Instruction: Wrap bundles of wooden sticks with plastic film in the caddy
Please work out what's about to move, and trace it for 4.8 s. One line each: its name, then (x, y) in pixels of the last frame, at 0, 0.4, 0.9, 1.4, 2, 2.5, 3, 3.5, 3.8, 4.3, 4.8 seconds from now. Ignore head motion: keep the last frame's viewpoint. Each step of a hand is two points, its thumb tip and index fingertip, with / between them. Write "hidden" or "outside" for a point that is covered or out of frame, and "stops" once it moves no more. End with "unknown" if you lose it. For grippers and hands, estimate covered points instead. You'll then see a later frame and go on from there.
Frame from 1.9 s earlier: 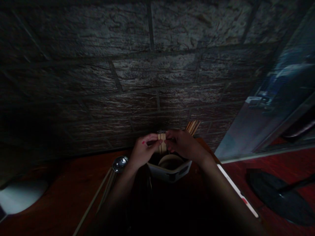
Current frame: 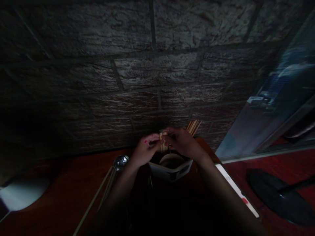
left hand: (164, 140)/(166, 138) (164, 141)/(166, 139) (165, 142)/(166, 138) (164, 141)/(164, 137) (163, 140)/(163, 137) (163, 140)/(163, 137) (163, 140)/(163, 137) (163, 140)/(163, 137) (162, 140)/(161, 137) (161, 139)/(161, 136) (160, 139)/(161, 134)

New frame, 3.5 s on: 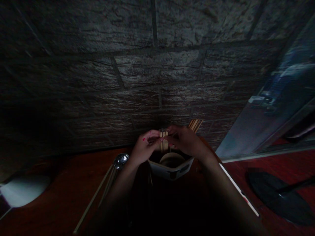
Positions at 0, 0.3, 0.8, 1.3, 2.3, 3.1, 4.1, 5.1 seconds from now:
left hand: (164, 139)/(163, 136) (163, 138)/(162, 136) (162, 138)/(161, 135) (161, 138)/(161, 133) (159, 137)/(158, 127) (162, 139)/(161, 132) (161, 138)/(162, 133) (163, 140)/(162, 134)

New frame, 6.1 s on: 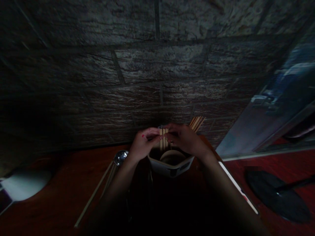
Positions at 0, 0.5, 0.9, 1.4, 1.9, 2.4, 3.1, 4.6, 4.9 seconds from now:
right hand: (166, 135)/(161, 130) (168, 134)/(163, 134) (169, 133)/(165, 133) (166, 136)/(165, 135) (167, 134)/(165, 136) (163, 137)/(165, 138) (160, 136)/(163, 133) stops

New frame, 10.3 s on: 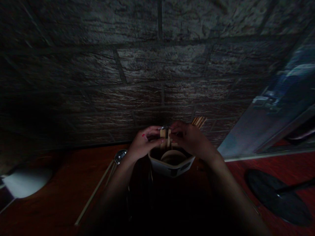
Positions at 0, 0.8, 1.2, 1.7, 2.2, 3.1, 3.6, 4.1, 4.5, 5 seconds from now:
small bundle of pale wooden sticks: (165, 138) (165, 138) (164, 138) (164, 138) (157, 137) stops
left hand: (165, 140)/(164, 129) (165, 139)/(163, 129) (165, 140)/(164, 129) (165, 138)/(165, 133) (158, 137)/(158, 133) (158, 140)/(159, 137) (158, 139)/(159, 137) (159, 140)/(160, 136) (157, 142)/(158, 135) (153, 134)/(153, 131)
right hand: (171, 134)/(169, 133) (170, 132)/(167, 134) (170, 133)/(167, 134) (170, 135)/(167, 135) (166, 135)/(162, 137) (162, 138)/(158, 139) (161, 138)/(158, 139) (160, 138)/(156, 137) (157, 136)/(154, 134) (157, 136)/(155, 135)

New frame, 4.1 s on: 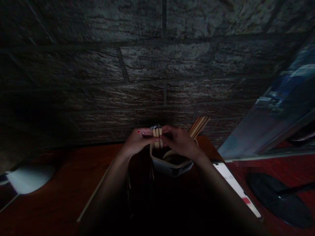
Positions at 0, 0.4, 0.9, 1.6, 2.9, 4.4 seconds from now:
left hand: (161, 140)/(162, 135) (159, 141)/(160, 135) (155, 133)/(155, 130) (156, 136)/(157, 133) (156, 137)/(157, 133) (159, 137)/(159, 133)

